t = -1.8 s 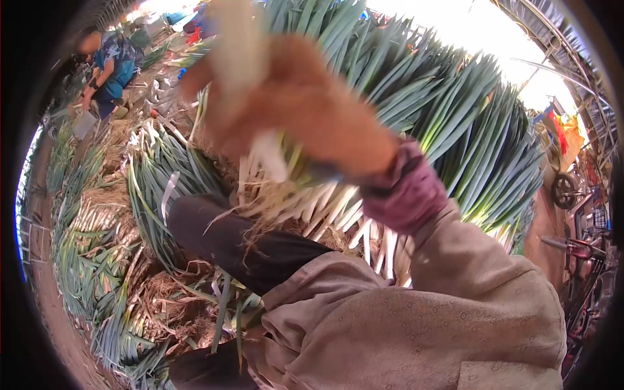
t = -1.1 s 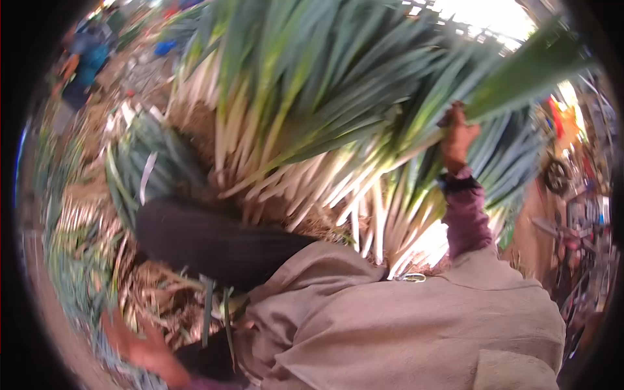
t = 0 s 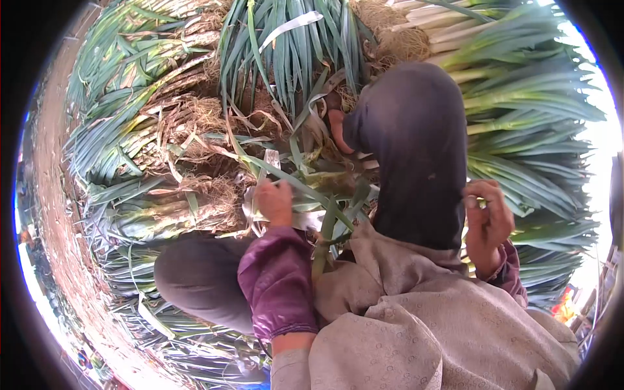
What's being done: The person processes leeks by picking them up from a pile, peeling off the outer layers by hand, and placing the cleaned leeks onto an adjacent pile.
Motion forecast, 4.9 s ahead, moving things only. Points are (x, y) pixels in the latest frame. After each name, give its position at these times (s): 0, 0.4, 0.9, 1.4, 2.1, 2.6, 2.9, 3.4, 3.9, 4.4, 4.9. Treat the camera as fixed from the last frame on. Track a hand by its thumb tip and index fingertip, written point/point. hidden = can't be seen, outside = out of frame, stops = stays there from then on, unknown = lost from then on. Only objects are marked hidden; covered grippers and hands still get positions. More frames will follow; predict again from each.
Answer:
bunch of leek leaf scraps: (310, 185) (310, 185) (317, 169) (313, 167) (263, 138) (271, 157) (258, 148) (192, 165) (96, 353) hidden hidden
left hand: (284, 181)/(272, 185) (261, 164)/(234, 168) (316, 172)/(310, 156) (266, 152)/(269, 137) (242, 161)/(241, 156) (271, 181)/(259, 179) (273, 165)/(267, 168) (240, 168)/(200, 153) (106, 361)/(83, 367) (110, 344)/(101, 341) (222, 199)/(213, 204)
right hand: (471, 196)/(473, 192) (393, 180)/(392, 168) (324, 158)/(321, 178) (335, 198)/(354, 200) (259, 151)/(274, 159) (278, 155)/(292, 151) (270, 147)/(273, 158) (232, 148)/(235, 140) (245, 192)/(236, 170) (256, 239)/(261, 233) (284, 223)/(285, 211)

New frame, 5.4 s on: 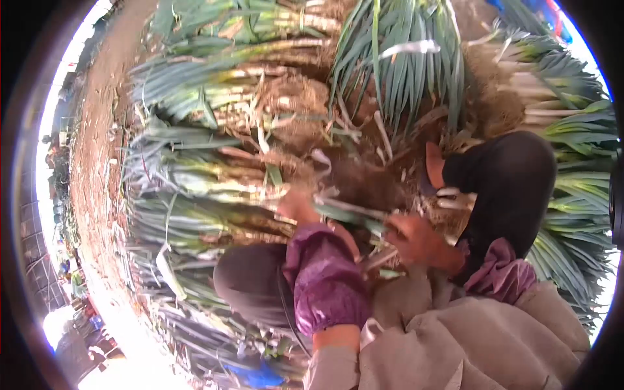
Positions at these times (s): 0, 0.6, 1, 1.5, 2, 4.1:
blue plastic bag: (255, 375) (255, 375) (255, 375) (255, 375) (255, 375) (240, 348)
left hand: (298, 197)/(295, 195) (281, 197)/(268, 187) (269, 180)/(272, 188) (287, 184)/(276, 190) (320, 180)/(308, 174) (239, 355)/(233, 350)
right hand: (387, 238)/(389, 227) (382, 243)/(395, 235) (380, 243)/(389, 232) (369, 249)/(373, 240) (353, 253)/(352, 243) (394, 250)/(390, 239)

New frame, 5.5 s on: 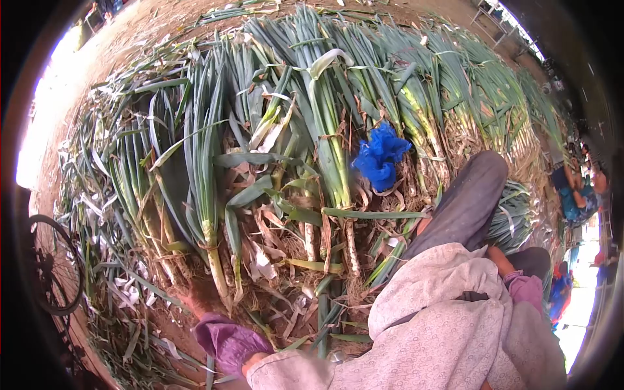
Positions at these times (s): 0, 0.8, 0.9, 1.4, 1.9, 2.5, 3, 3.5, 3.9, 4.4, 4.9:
bunch of unpeeled leeks: (144, 214) (199, 169) (258, 121) (270, 138) (276, 147) (316, 152) stops
leek with curved root end: hidden hidden hidden hidden (259, 169) (333, 159) (550, 194) (542, 218) (535, 222) (520, 217) (495, 173)
green leek leaf: hidden hidden hidden hidden hidden hidden hidden hidden hidden (518, 239) (560, 249)
left hand: (186, 278)/(176, 281) (246, 206)/(244, 206) (299, 168)/(299, 160) (351, 194)/(343, 199) (306, 177)/(293, 184) (372, 180)/(375, 174) (541, 214)/(542, 219) (505, 210)/(507, 182) (515, 225)/(514, 215) (505, 219)/(505, 211) (497, 180)/(492, 176)
right hand: (482, 257)/(480, 253) (473, 250)/(472, 247) (473, 251)/(471, 248) (467, 250)/(465, 247) (459, 254)/(457, 251) (481, 230)/(482, 226) (532, 235)/(520, 225) (559, 208)/(544, 212) (542, 220)/(530, 221) (522, 222)/(516, 220) (565, 242)/(562, 239)

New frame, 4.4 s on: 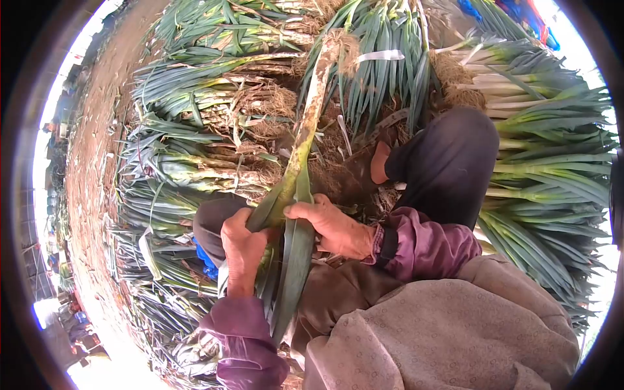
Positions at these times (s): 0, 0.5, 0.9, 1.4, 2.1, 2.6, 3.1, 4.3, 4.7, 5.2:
leek with curved root end: (291, 180) (213, 218) (235, 215) (271, 185) (288, 185) (284, 186) (287, 244) (298, 270) (302, 284) (299, 263)
green leek leaf: (295, 258) (381, 182) (294, 261) (294, 261) hidden hidden hidden hidden hidden hidden
leek outer skin with leaves: hidden hidden hidden hidden hidden hidden (337, 139) (320, 114) stops
left hand: (273, 232)/(265, 220) (215, 238)/(213, 236) (228, 245)/(246, 227) (274, 256)/(257, 241) (284, 243)/(274, 237) (274, 242)/(263, 240) (280, 321)/(275, 308) (281, 336)/(276, 332) (297, 329)/(289, 305) (288, 309)/(273, 298)
right hand: (286, 210)/(281, 213) (407, 86)/(396, 79) (277, 183)/(268, 169) (270, 153)/(271, 171) (277, 209)/(275, 206) (273, 207)/(274, 204) (341, 65)/(336, 61) (320, 105)/(308, 111) (359, 58)/(351, 76) (340, 60)/(333, 79)

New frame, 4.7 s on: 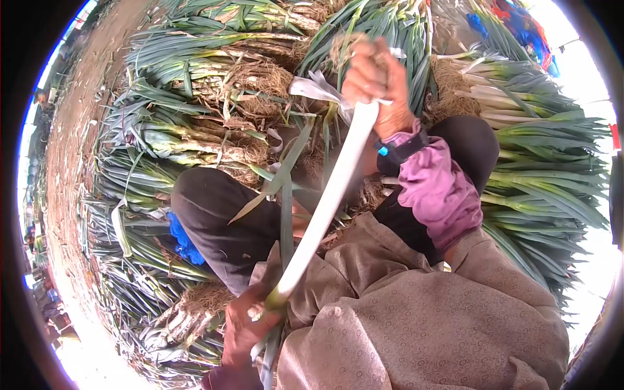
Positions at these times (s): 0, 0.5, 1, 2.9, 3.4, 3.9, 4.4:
leek with curved root end: (297, 263) (290, 242) (249, 255) hidden (512, 130) (489, 122) hidden
left hand: (279, 317)/(271, 290) (269, 294)/(253, 282) (237, 293)/(221, 281) unknown
right hand: (382, 39)/(373, 53) (355, 42)/(345, 59) (311, 148)/(304, 123) unknown

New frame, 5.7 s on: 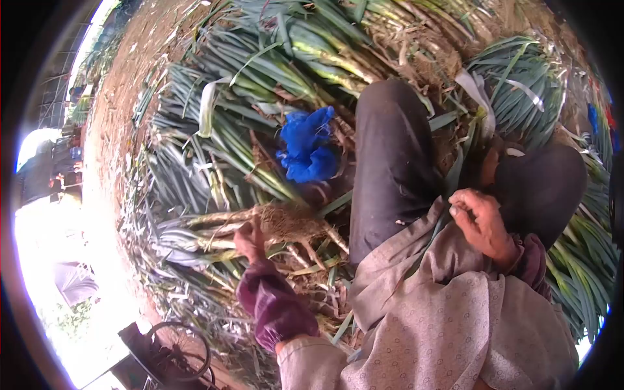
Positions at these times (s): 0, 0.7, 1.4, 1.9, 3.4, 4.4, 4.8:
thick leek: (224, 217) (361, 249) (526, 155) (523, 151) (422, 184) (446, 190) (434, 201)
strip of leek skin: hidden hidden hidden (524, 193) (481, 147) (489, 129) (489, 129)
left hand: (260, 216)/(258, 231) (547, 235)/(549, 197) (435, 196)/(430, 165) (497, 205)/(487, 192) (417, 233)/(415, 229) (415, 216)/(413, 196) (417, 217)/(418, 192)
right hand: (455, 209)/(455, 201) (441, 258)/(411, 242) (592, 140)/(560, 132) (523, 185)/(505, 162) (484, 180)/(490, 174) (463, 184)/(464, 167) (444, 198)/(451, 195)

